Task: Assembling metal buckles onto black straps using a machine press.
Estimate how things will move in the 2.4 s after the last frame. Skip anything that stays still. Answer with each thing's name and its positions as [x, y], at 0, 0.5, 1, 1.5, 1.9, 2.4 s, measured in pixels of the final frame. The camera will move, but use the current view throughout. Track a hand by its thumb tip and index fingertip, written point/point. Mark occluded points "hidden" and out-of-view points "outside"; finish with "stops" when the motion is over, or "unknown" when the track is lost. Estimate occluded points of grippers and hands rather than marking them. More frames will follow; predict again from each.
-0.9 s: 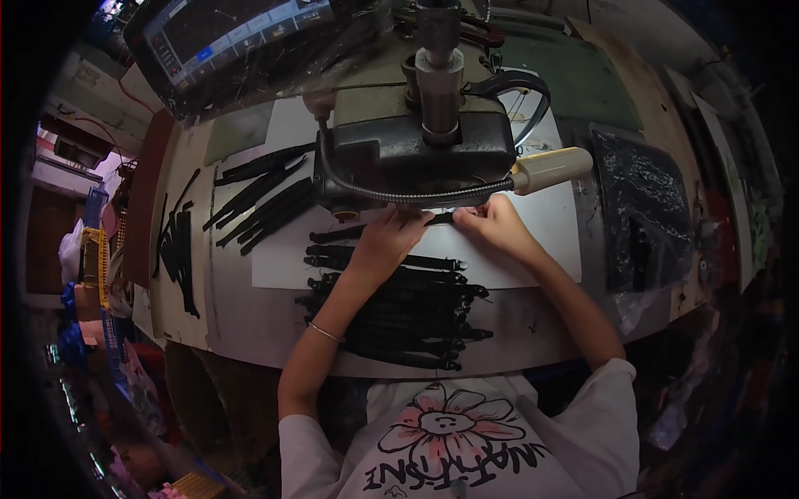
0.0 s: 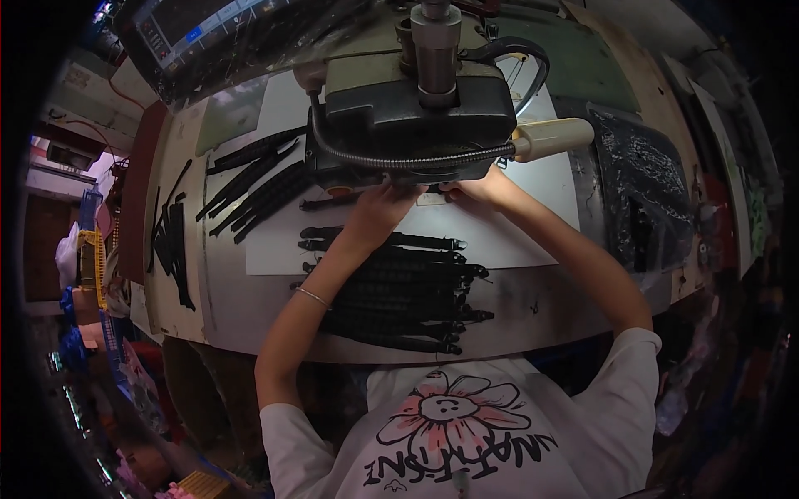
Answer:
left hand: [407, 198]/[423, 183] [412, 198]/[426, 187] [413, 202]/[431, 186] [413, 204]/[430, 189] [416, 199]/[429, 183] [402, 220]/[425, 189]
right hand: [438, 180]/[443, 182] [443, 183]/[447, 178] [446, 188]/[457, 174] [452, 191]/[454, 175] [451, 193]/[458, 186] [451, 190]/[456, 187]

